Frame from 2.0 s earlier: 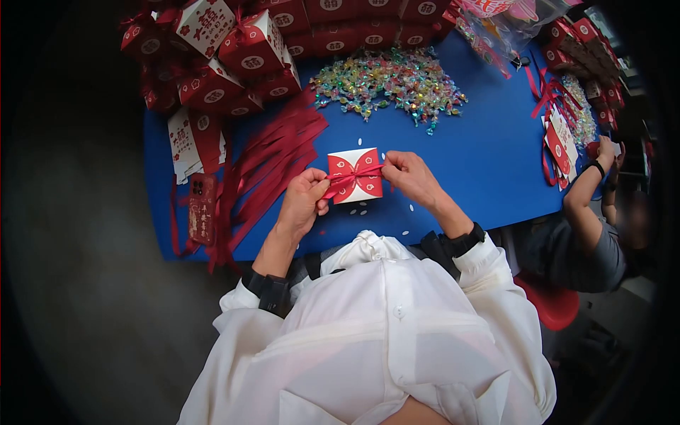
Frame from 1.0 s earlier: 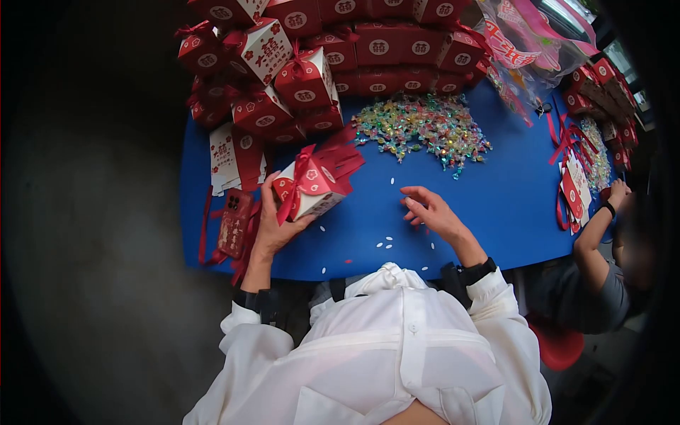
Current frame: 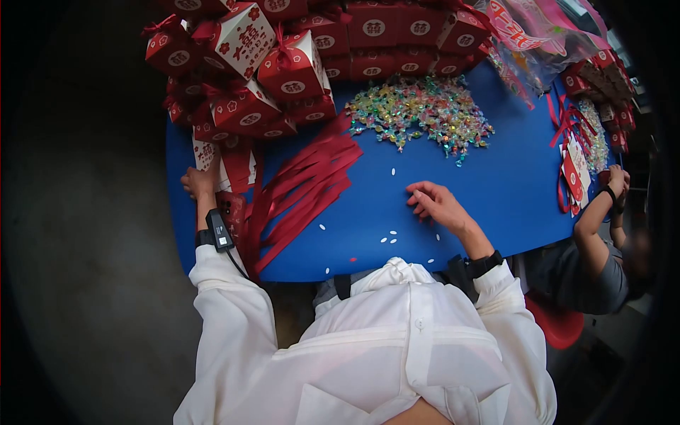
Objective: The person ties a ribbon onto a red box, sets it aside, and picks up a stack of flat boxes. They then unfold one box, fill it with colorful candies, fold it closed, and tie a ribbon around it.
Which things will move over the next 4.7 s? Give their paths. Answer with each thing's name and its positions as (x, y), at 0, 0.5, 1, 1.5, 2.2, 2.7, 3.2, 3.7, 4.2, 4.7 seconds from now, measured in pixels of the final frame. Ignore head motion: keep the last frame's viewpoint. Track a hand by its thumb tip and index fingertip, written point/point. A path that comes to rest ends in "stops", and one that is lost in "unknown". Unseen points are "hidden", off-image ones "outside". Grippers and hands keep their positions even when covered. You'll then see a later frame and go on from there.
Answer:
stack of flat red and white boxes: (224, 165) (226, 164) (186, 166) (174, 195) (311, 206) (337, 194) (337, 193) (343, 192) stops
left hand: (220, 158)/(191, 171) (218, 157)/(211, 171) (172, 168)/(172, 164) (165, 213)/(164, 203) (283, 203)/(291, 186) (308, 188)/(320, 177) (307, 188)/(318, 176) (309, 187)/(321, 173) stops
right hand: (417, 192)/(410, 190) (415, 189)/(407, 189) (420, 191)/(411, 190) (420, 190)/(411, 191) (357, 229)/(348, 222) (365, 204)/(353, 207) (365, 205)/(355, 187) (372, 199)/(365, 200) (370, 203)/(367, 206) (370, 202)/(367, 208)

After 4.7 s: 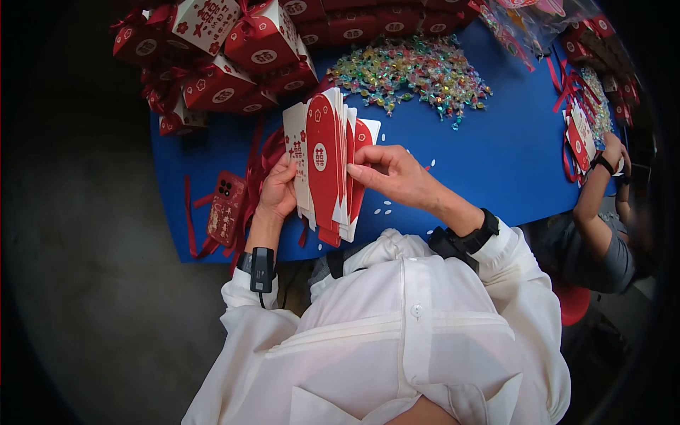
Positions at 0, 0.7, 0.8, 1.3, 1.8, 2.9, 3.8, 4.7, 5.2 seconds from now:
stack of flat red and white boxes: (327, 165) (327, 167) (326, 167) (340, 160) (399, 167) (400, 169) (395, 172) stops
large bunch of red ribbons: (263, 168) (263, 168) (263, 168) (263, 168) (285, 162) (252, 165) (263, 166) (266, 179) (265, 176)
small bunch of red ribbons: hidden hidden hidden hidden hidden hidden (251, 128) (363, 156) (450, 148)
left hand: (296, 160)/(307, 146) (297, 161)/(307, 147) (296, 161)/(307, 147) (309, 159)/(317, 148) (274, 160)/(259, 150) (219, 148)/(226, 145) (238, 149)/(244, 145) (373, 163)/(380, 131) (366, 191)/(373, 174)
right hand: (352, 170)/(352, 177) (353, 167)/(352, 180) (352, 170)/(350, 180) (367, 169)/(366, 145) (432, 167)/(437, 130) (431, 169)/(445, 135) (408, 157)/(408, 140) (369, 170)/(353, 160) (536, 121)/(530, 117)

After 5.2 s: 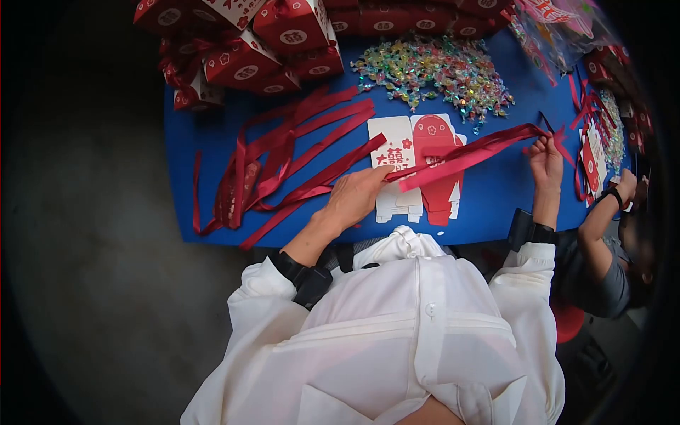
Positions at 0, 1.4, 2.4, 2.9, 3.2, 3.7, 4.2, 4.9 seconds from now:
stack of flat red and white boxes: (415, 168) (407, 174) (424, 187) stops
red and white folding box without ribbon: hidden (392, 167) (390, 181) (386, 170) (399, 178) (406, 179) (411, 180) (423, 179)
large bunch of red ribbons: (282, 159) (256, 143) (266, 160) stops
small bunch of red ribbons: (473, 152) (595, 130) stops
left hand: (383, 185)/(392, 169) (274, 132)/(257, 120) (390, 206)/(374, 142) (366, 162)/(340, 120) (392, 184)/(378, 128) (405, 217)/(389, 131) (415, 220)/(403, 145) (403, 212)/(388, 138)
right hand: (554, 135)/(548, 131) (427, 178)/(426, 154) (430, 147)/(431, 143) (428, 182)/(419, 162) (413, 183)/(406, 169) (415, 182)/(404, 165) (425, 183)/(422, 173) (455, 148)/(449, 136)

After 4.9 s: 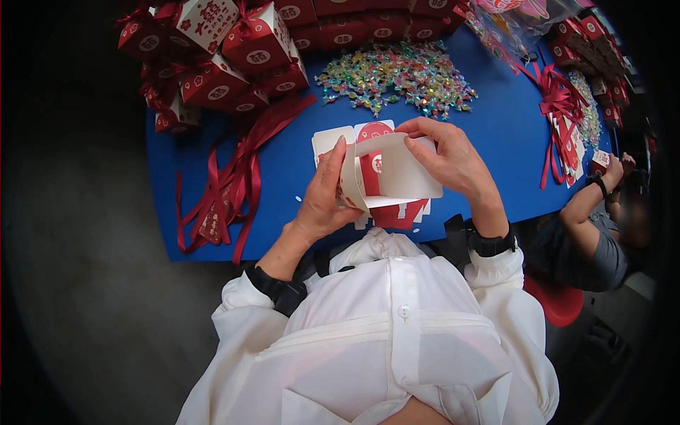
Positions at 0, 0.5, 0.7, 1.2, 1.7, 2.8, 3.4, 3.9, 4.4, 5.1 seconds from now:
stack of flat red and white boxes: (375, 175) (375, 175) (375, 175) (375, 175) (370, 176) (231, 169) stops
red and white folding box without ribbon: (385, 174) (369, 151) (367, 154) (296, 159) (330, 185) (303, 164) (340, 148) (349, 163) (353, 161) (364, 163)
left hand: (371, 210)/(346, 139) (372, 195)/(328, 122) (371, 195)/(319, 126) (311, 183)/(265, 144) (331, 197)/(308, 160) (307, 196)/(255, 142) (343, 183)/(314, 132) (347, 201)/(345, 158) (352, 196)/(354, 152) (360, 195)/(349, 131)
right hand: (410, 140)/(405, 131) (407, 194)/(399, 115) (396, 190)/(386, 126) (420, 168)/(440, 136) (378, 177)/(392, 170) (344, 128)/(316, 136) (373, 163)/(362, 118) (370, 193)/(354, 140) (380, 203)/(354, 147) (394, 181)/(381, 124)

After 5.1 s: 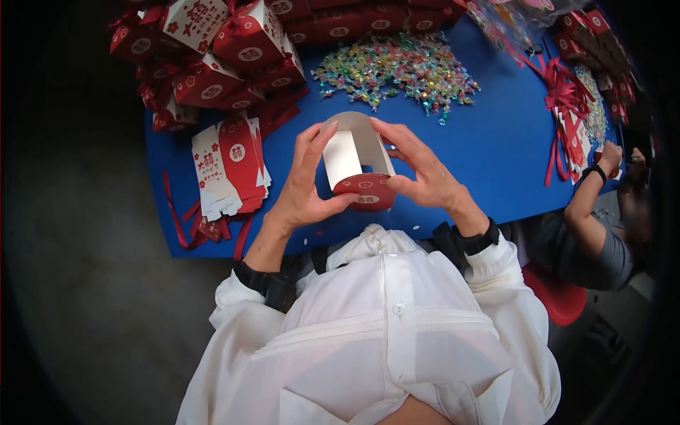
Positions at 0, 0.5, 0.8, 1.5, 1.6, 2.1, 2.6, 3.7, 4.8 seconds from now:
red and white folding box without ribbon: (358, 161) (341, 154) (368, 154) (385, 169) (373, 171) (368, 170) (384, 167) (376, 170) (366, 171)
left hand: (356, 194)/(342, 129) (301, 134)/(322, 128) (317, 155)/(329, 147) (361, 193)/(362, 187) (349, 192)/(350, 185) (346, 196)/(339, 182) (380, 190)/(364, 142) (367, 173)/(368, 162) (364, 186)/(366, 156)
right hand: (388, 181)/(375, 121) (400, 170)/(384, 134) (410, 143)/(399, 135) (408, 160)/(401, 145) (417, 203)/(397, 171) (385, 188)/(392, 170) (393, 174)/(397, 134) (397, 174)/(389, 159) (388, 186)/(373, 166)

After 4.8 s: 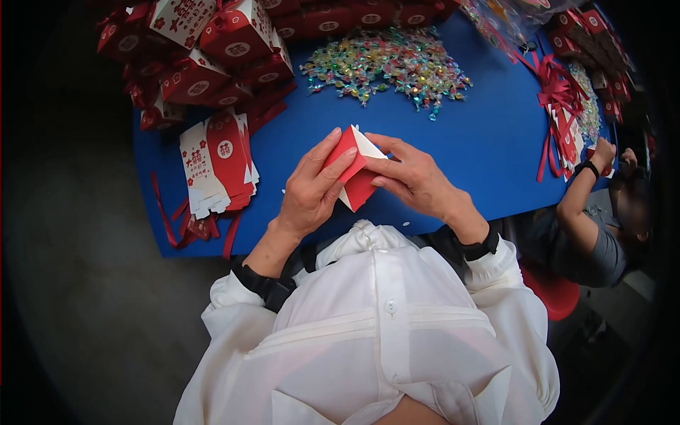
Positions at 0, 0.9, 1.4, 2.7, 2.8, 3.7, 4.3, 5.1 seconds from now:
red and white folding box without ribbon: (354, 167) (355, 163) (355, 164) (360, 154) (343, 135) (336, 146) stops
few colorful wrapped candies: hidden hidden hidden hidden hidden (423, 95) (424, 112) (412, 119)
left hand: (353, 182)/(354, 152) (348, 167)/(357, 140) (346, 174)/(358, 154) (362, 184)/(344, 104) (344, 170)/(305, 112) (350, 187)/(317, 116) (344, 188)/(323, 134) (344, 184)/(328, 140)
right hand: (376, 182)/(362, 162) (380, 180)/(376, 169) (378, 181)/(375, 167) (404, 166)/(412, 104) (430, 152)/(437, 100) (419, 111)/(425, 80) (436, 129)/(434, 96) (423, 128)/(420, 106)

